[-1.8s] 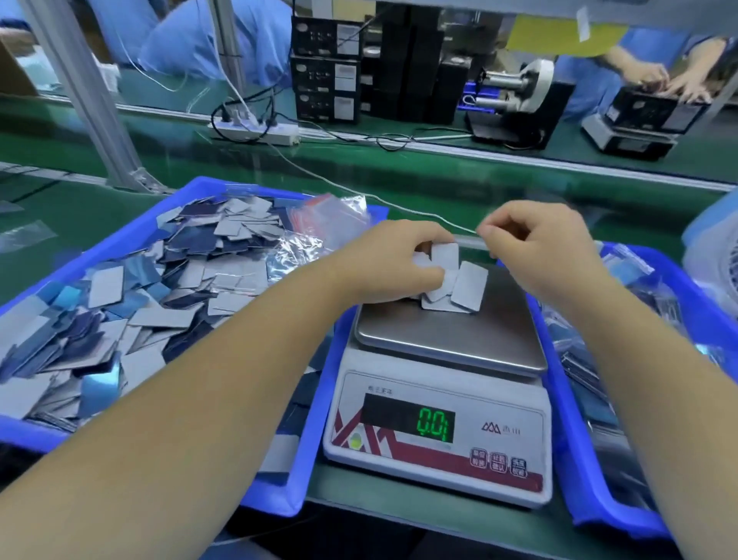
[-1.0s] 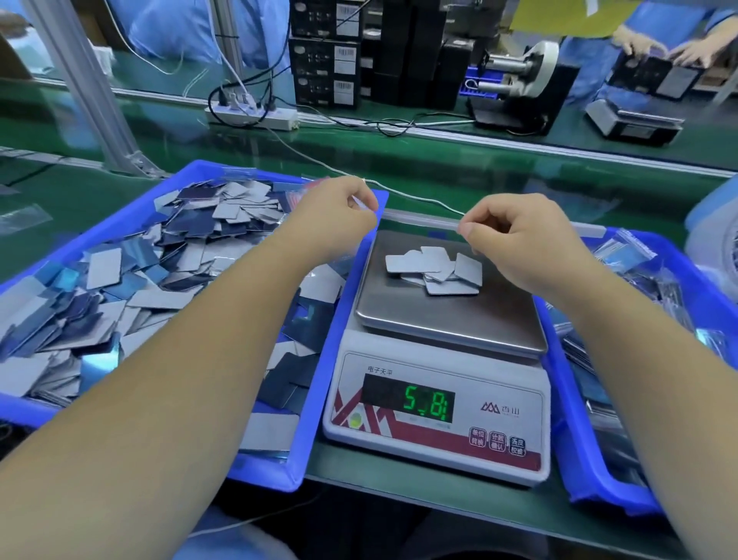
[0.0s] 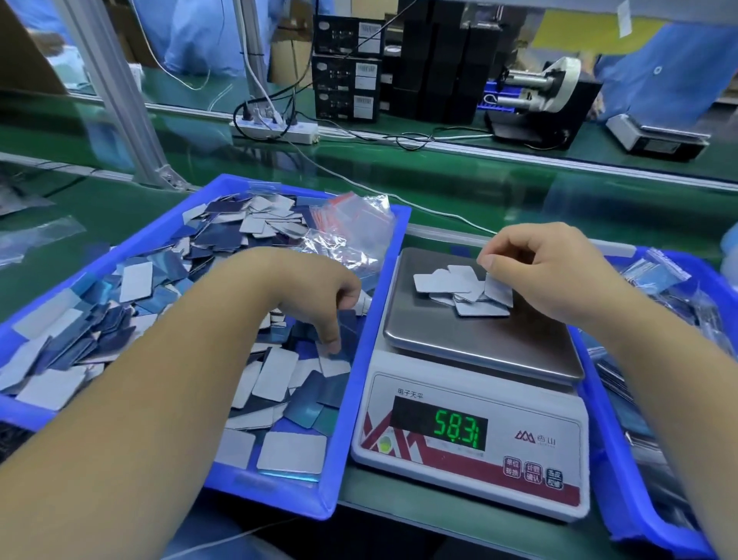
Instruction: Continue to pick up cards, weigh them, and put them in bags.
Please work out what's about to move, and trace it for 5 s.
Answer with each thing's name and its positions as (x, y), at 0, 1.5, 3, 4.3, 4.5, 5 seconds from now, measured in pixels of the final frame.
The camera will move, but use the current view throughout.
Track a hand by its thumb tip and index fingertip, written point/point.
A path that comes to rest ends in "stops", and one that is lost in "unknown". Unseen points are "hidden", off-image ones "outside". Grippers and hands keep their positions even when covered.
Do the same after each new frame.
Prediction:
large dark blue card: (339, 335) (443, 299) (443, 299) (447, 307) stops
small blue and white card: (334, 365) (328, 373) (450, 284) (471, 277) (458, 288) (459, 284)
left hand: (336, 352)/(333, 309) (328, 378)/(324, 346) (359, 280)/(360, 281) (457, 311)/(441, 269) (459, 312)/(439, 267) (463, 310)/(454, 258)
right hand: (484, 259)/(477, 267) (506, 241)/(503, 258) (502, 244)/(501, 258) (496, 275)/(483, 271) (503, 288)/(467, 288) (465, 294)/(481, 274)

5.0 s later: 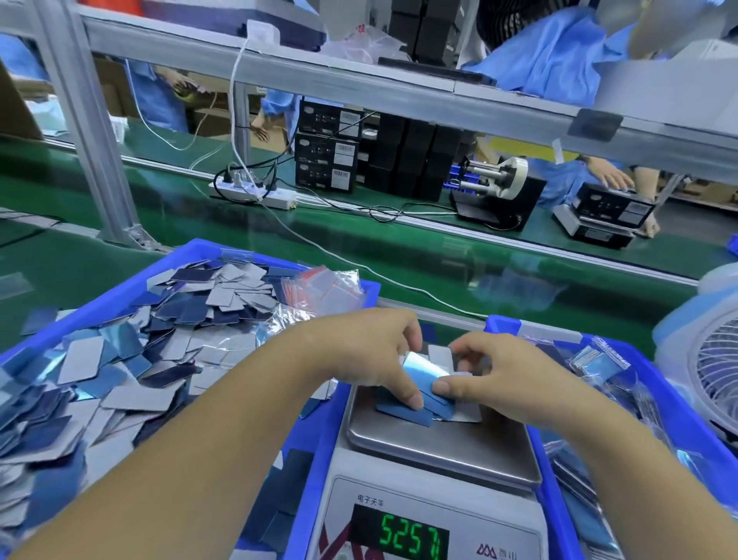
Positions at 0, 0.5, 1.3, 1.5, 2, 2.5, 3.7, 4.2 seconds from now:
stack of blue and white cards: (427, 387) (439, 346) (445, 347) (453, 355) (445, 357) (437, 361) hidden (431, 372)
left hand: (426, 405)/(419, 348) (428, 365)/(436, 339) (430, 373)/(461, 308) (442, 380)/(476, 303) (450, 347)/(435, 335) (431, 336)/(446, 333) (470, 352)/(475, 322) (297, 340)/(280, 336)
right hand: (428, 388)/(444, 365) (438, 370)/(453, 345) (426, 379)/(435, 330) (432, 379)/(420, 332) (425, 381)/(434, 346) (425, 382)/(429, 331) (441, 373)/(426, 370) (423, 377)/(416, 367)

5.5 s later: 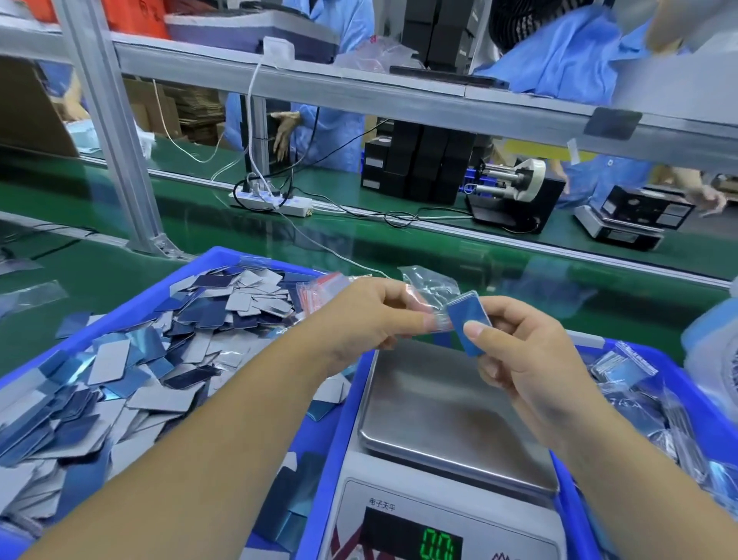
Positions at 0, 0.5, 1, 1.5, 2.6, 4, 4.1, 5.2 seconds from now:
stack of blue and white cards: (469, 321) (461, 329) (452, 368) (449, 377) (448, 357) (474, 313) (475, 314) (460, 337)
small clear zip bag: (429, 291) (414, 292) (393, 274) (398, 288) (391, 281) (420, 289) (420, 289) (426, 289)
left hand: (439, 325)/(428, 319) (434, 340)/(433, 344) (421, 306)/(412, 315) (423, 294)/(389, 324) (419, 283)/(399, 311) (442, 302)/(450, 308) (449, 306)/(452, 309) (457, 319)/(462, 318)
right hand: (464, 327)/(457, 314) (458, 334)/(453, 319) (446, 377)/(439, 368) (443, 382)/(432, 371) (443, 364)/(438, 357) (461, 321)/(465, 299) (463, 322)/(465, 295) (446, 337)/(464, 307)

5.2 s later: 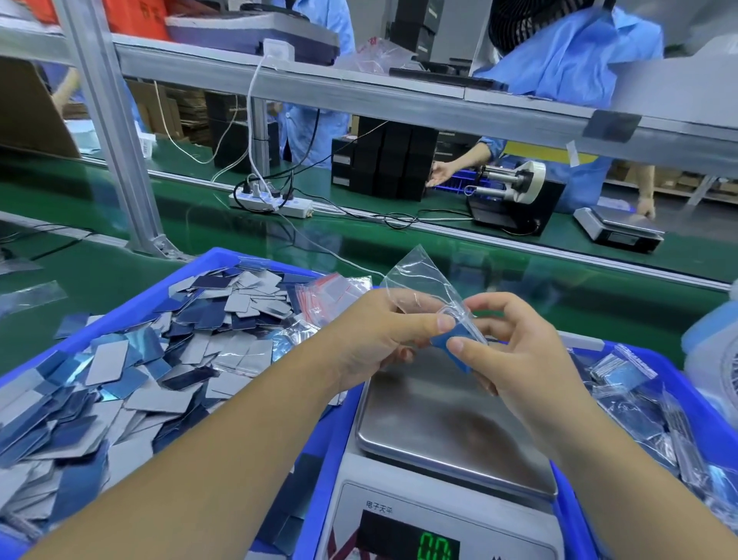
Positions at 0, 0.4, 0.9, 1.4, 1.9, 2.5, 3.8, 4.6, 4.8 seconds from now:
stack of blue and white cards: (458, 339) (450, 318) (438, 293) (426, 304) (440, 358) (442, 360) (447, 372) stops
small clear zip bag: (424, 291) (419, 276) (418, 272) (428, 295) (440, 352) (443, 352) (447, 363) (446, 371) (445, 371)
left hand: (455, 321)/(461, 320) (444, 297)/(453, 301) (447, 295)/(447, 302) (461, 330)/(465, 326) (445, 351)/(455, 333) (437, 329)/(442, 323) (441, 333)/(438, 327) (454, 344)/(456, 344) (453, 342)/(456, 343)
right hand: (444, 340)/(462, 309) (448, 334)/(455, 323) (456, 330)/(462, 328) (458, 324)/(453, 318) (452, 334)/(460, 337) (464, 329)/(480, 309) (464, 341)/(472, 327) (453, 346)/(466, 333) (454, 347)/(464, 329)

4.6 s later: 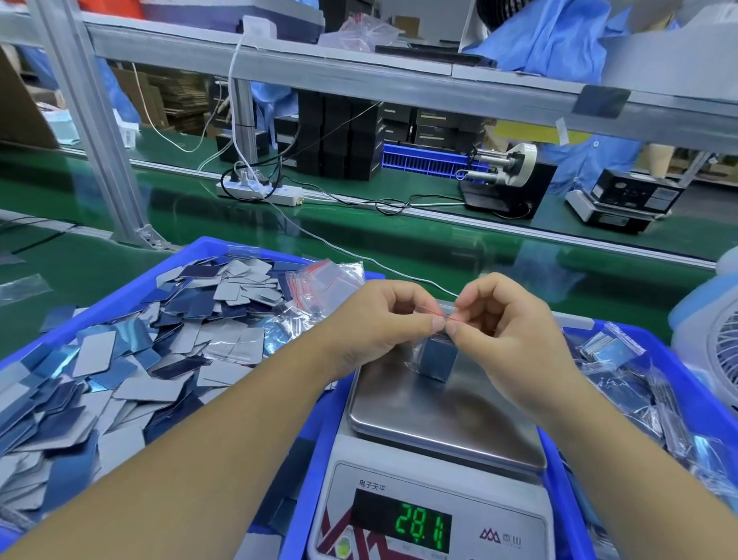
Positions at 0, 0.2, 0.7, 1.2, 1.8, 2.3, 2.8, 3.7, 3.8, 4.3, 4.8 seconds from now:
stack of blue and white cards: (437, 357) (437, 356) (436, 355) (438, 353) (438, 365) (435, 367) (436, 367) (587, 398) (615, 445) hidden hidden
small clear zip bag: (436, 351) (436, 351) (436, 348) (438, 345) (435, 363) (432, 364) (433, 366) (586, 398) (612, 443) hidden hidden
left hand: (444, 324)/(446, 323) (443, 322)/(446, 323) (436, 324)/(436, 323) (430, 319)/(428, 316) (423, 320)/(429, 320) (420, 304)/(419, 324) (425, 311)/(420, 336) (620, 338)/(588, 377) (664, 381)/(617, 413) (575, 369)/(547, 402) (247, 232)/(271, 287)
right hand: (443, 326)/(455, 312) (444, 326)/(453, 308) (451, 325)/(462, 312) (453, 322)/(460, 312) (458, 339)/(459, 336) (438, 341)/(441, 341) (415, 363)/(426, 342) (595, 408)/(595, 398) (634, 444)/(640, 420) (545, 457)/(541, 421) (315, 408)/(326, 384)

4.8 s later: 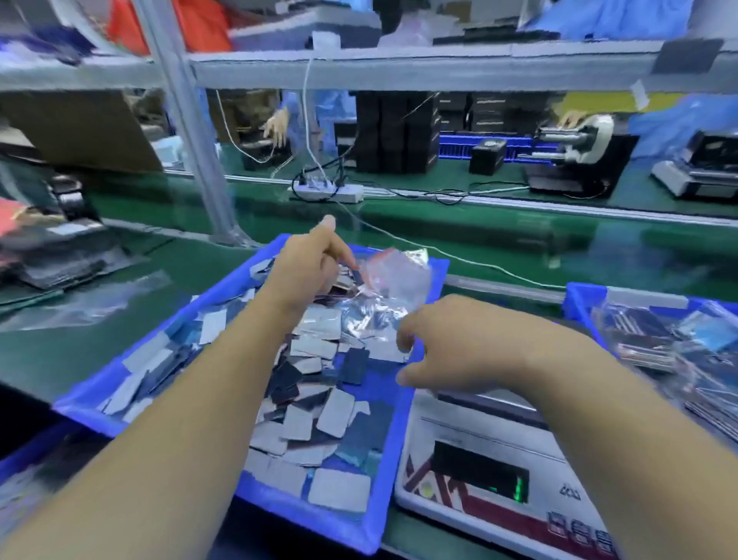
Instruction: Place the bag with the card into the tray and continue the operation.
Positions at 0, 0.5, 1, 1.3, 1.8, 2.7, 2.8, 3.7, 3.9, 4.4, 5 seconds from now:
loose handful of blue and white cards: hidden hidden hidden hidden hidden (353, 316) (361, 308) (343, 319) (346, 318) (363, 311) (373, 300)
left hand: (332, 220)/(353, 267) (318, 236)/(332, 283) (317, 231)/(334, 283) (315, 227)/(334, 280) (313, 224)/(333, 277) (353, 263)/(352, 280) (366, 272)/(367, 267) (340, 330)/(346, 316) (336, 328)/(341, 320) (353, 343)/(362, 321) (355, 327)/(360, 325)
right hand: (397, 369)/(404, 352) (299, 382)/(332, 363) (244, 370)/(290, 364) (247, 365)/(266, 344) (250, 349)/(262, 340) (348, 322)/(365, 289) (358, 317)/(373, 285) (364, 315)/(366, 293) (371, 312)/(372, 292) (381, 304)/(384, 283) (397, 290)/(410, 272)

